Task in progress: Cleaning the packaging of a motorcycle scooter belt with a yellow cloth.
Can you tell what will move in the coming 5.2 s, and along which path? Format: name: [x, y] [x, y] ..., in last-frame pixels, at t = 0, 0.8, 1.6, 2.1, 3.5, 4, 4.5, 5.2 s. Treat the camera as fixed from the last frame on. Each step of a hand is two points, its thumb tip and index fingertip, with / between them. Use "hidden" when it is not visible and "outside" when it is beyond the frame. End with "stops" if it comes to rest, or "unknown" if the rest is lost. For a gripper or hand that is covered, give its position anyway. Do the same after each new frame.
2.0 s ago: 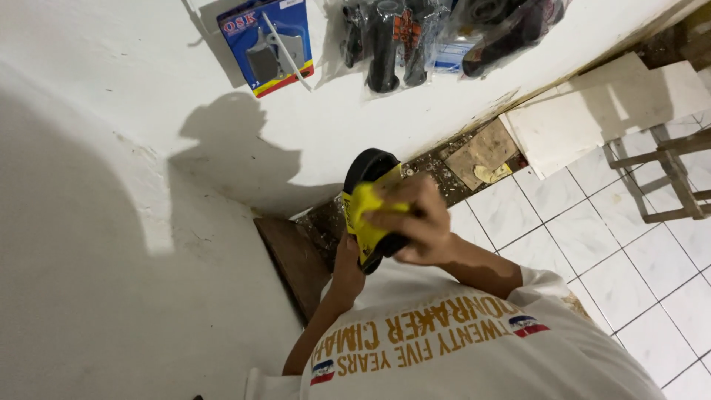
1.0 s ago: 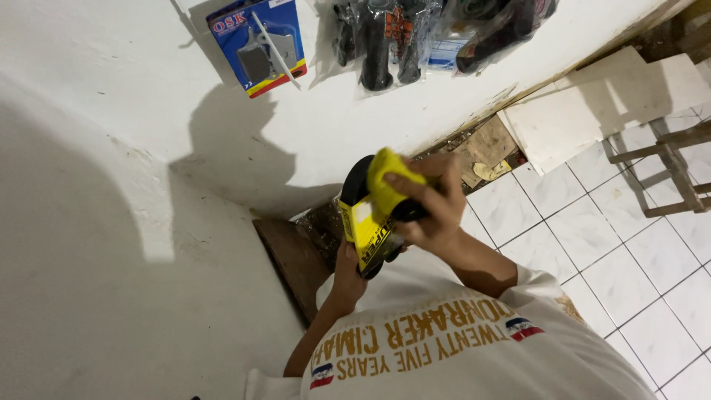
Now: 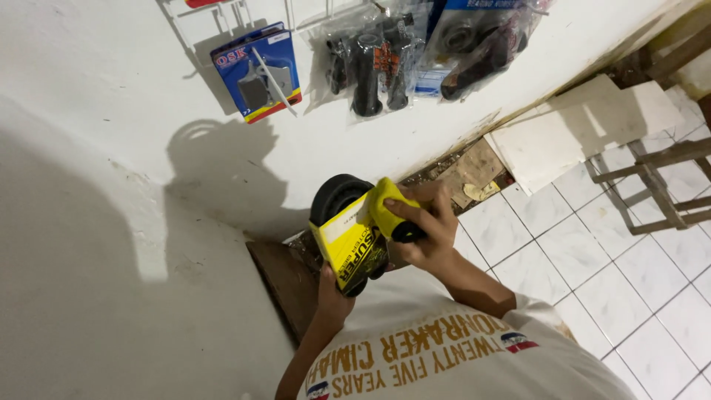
scooter belt in yellow and black sleeve: [350, 234] [348, 231] [362, 225] [352, 225] [336, 214] [325, 207] [331, 205] [361, 222]
yellow cloth with black edge: [393, 211] [391, 223] [359, 253] [353, 276] [357, 282] [373, 239] [382, 219] [358, 230]
left hand: [324, 267]/[346, 240] [323, 262]/[346, 240] [350, 257]/[362, 235] [318, 254]/[357, 238] [305, 245]/[348, 225] [304, 242]/[338, 219] [309, 239]/[345, 219] [334, 255]/[355, 230]
right hand: [391, 237]/[394, 198] [387, 244]/[387, 213] [360, 271]/[362, 245] [356, 289]/[349, 274] [368, 299]/[353, 283] [373, 274]/[364, 250] [384, 229]/[376, 208] [355, 274]/[348, 243]

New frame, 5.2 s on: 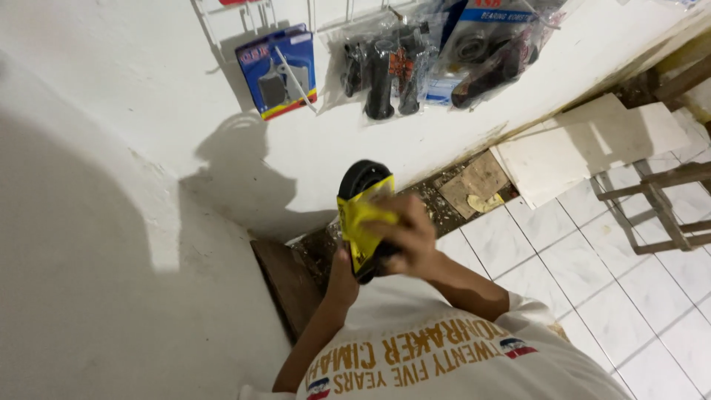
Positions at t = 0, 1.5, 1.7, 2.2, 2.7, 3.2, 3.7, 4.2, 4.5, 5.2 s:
scooter belt in yellow and black sleeve: [368, 220] [370, 228] [372, 232] [374, 229] [375, 231] [373, 233] [374, 235] [371, 229] [375, 232] [359, 221]
yellow cloth with black edge: [368, 223] [375, 208] [401, 193] [370, 238] [382, 217] [407, 186] [413, 200] [382, 219] [413, 189] [365, 279]
left hand: [340, 250]/[361, 228] [353, 256]/[364, 237] [354, 259]/[361, 246] [353, 261]/[357, 245] [355, 259]/[356, 244] [353, 262]/[367, 244] [349, 263]/[371, 245] [354, 259]/[361, 238] [351, 255]/[370, 247] [328, 244]/[359, 227]
right hand: [362, 266]/[357, 235] [385, 264]/[368, 221] [402, 207]/[408, 177] [388, 264]/[377, 223] [377, 262]/[371, 229] [400, 218]/[406, 188] [413, 223]/[421, 187] [395, 238]/[393, 202] [407, 198]/[417, 176] [367, 289]/[359, 272]

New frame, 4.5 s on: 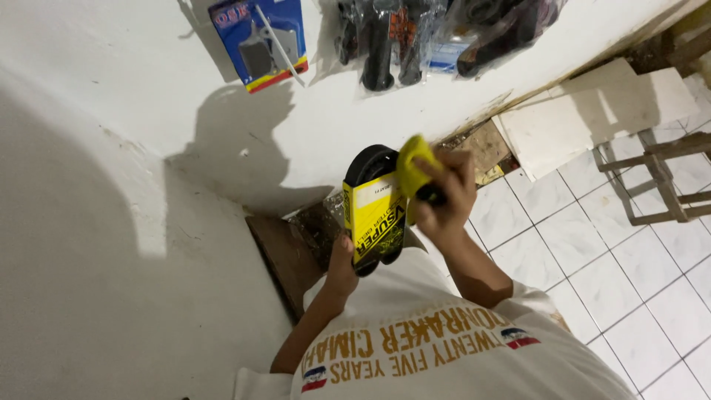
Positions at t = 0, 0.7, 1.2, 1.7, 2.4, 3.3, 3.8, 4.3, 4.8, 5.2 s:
scooter belt in yellow and black sleeve: [374, 211] [358, 200] [352, 198] [347, 193] [345, 196] [325, 193] [320, 189] stops
yellow cloth with black edge: [418, 171] [364, 265] [365, 275] [365, 267] [392, 199] [384, 225] [377, 237] [373, 258] [388, 215] [377, 230]
left hand: [349, 236]/[369, 227] [326, 225]/[357, 206] [321, 224]/[358, 208] [316, 223]/[354, 206] [318, 227]/[359, 209] [304, 232]/[344, 208] [312, 229]/[347, 204] [332, 228]/[347, 211] [305, 238]/[338, 204] [307, 238]/[339, 205]
right hand: [411, 182]/[422, 156] [366, 276]/[358, 258] [374, 277]/[364, 261] [376, 275]/[361, 257] [386, 235]/[382, 202] [379, 243]/[373, 224] [369, 260]/[366, 234] [371, 266]/[365, 249] [385, 236]/[375, 212] [375, 254]/[370, 230]

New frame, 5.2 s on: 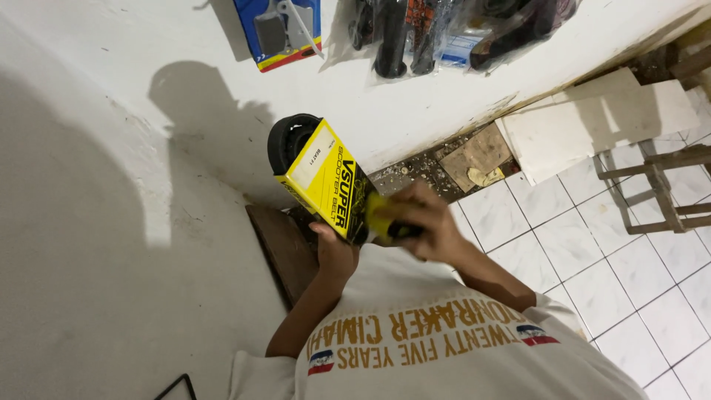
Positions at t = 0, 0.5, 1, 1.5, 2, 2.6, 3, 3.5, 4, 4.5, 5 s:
scooter belt in yellow and black sleeve: [323, 179] [321, 176] [317, 177] [315, 177] [318, 175] [319, 181] [313, 179] [319, 179] [314, 177] [322, 178] [349, 184]
yellow cloth with black edge: [386, 218] [398, 198] [393, 204] [383, 218] [372, 247] [388, 204] [388, 207] [399, 197] [391, 212] [386, 236] [427, 224]
left hand: [310, 225]/[343, 193] [324, 216]/[350, 191] [306, 221]/[340, 187] [305, 226]/[340, 186] [313, 225]/[354, 204] [306, 231]/[335, 188] [319, 231]/[343, 190] [324, 231]/[347, 192] [332, 221]/[351, 193] [329, 230]/[339, 188] [336, 202]/[346, 177]
right hand: [381, 242]/[379, 218] [393, 222]/[388, 197] [394, 221]/[386, 197] [384, 228]/[375, 208] [377, 248]/[367, 234] [388, 224]/[380, 203] [390, 224]/[381, 205] [402, 218]/[393, 192] [390, 224]/[385, 203] [387, 249]/[380, 228] [441, 245]/[424, 216]

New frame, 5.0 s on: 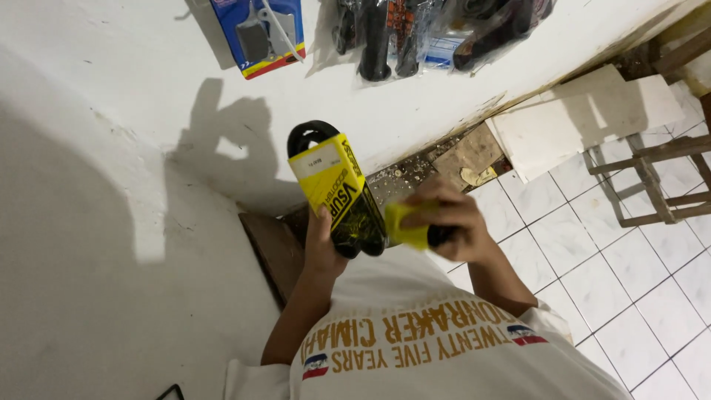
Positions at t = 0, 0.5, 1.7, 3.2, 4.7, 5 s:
scooter belt in yellow and black sleeve: [336, 190] [363, 215] [382, 246] [375, 216] [374, 214] [349, 202]
yellow cloth with black edge: [412, 226] [408, 183] [420, 187] [388, 226] [408, 185] [368, 263]
left hand: [323, 208]/[333, 183] [348, 212]/[357, 196] [363, 238]/[372, 219] [355, 210]/[376, 211] [358, 209]/[376, 210] [330, 201]/[353, 202]
right hand: [426, 246]/[409, 218] [414, 222]/[398, 185] [431, 192]/[412, 176] [400, 250]/[386, 224] [411, 212]/[401, 178] [393, 284]/[364, 262]

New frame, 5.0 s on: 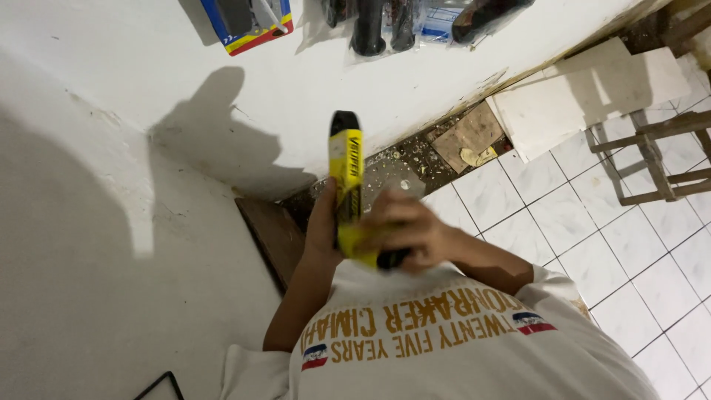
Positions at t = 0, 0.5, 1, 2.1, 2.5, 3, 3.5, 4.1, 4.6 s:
scooter belt in yellow and black sleeve: [348, 182] [349, 185] [356, 188] [369, 199] [370, 207] [370, 206] [370, 201] stops
yellow cloth with black edge: [367, 246] [369, 253] [370, 259] [387, 194] [394, 171] [400, 161] [399, 164] [386, 186] [398, 172]
left hand: [328, 182]/[351, 182] [329, 184]/[351, 184] [334, 184]/[359, 182] [351, 187]/[354, 161] [359, 221]/[367, 202] [352, 222]/[359, 201] [351, 218]/[358, 193] stops
right hand: [391, 267]/[362, 245] [382, 268]/[364, 253] [379, 272]/[365, 256] [392, 214]/[387, 194] [389, 196]/[388, 168] [394, 196]/[395, 162] [390, 188]/[393, 159] [382, 209]/[381, 175] [393, 191]/[395, 162]

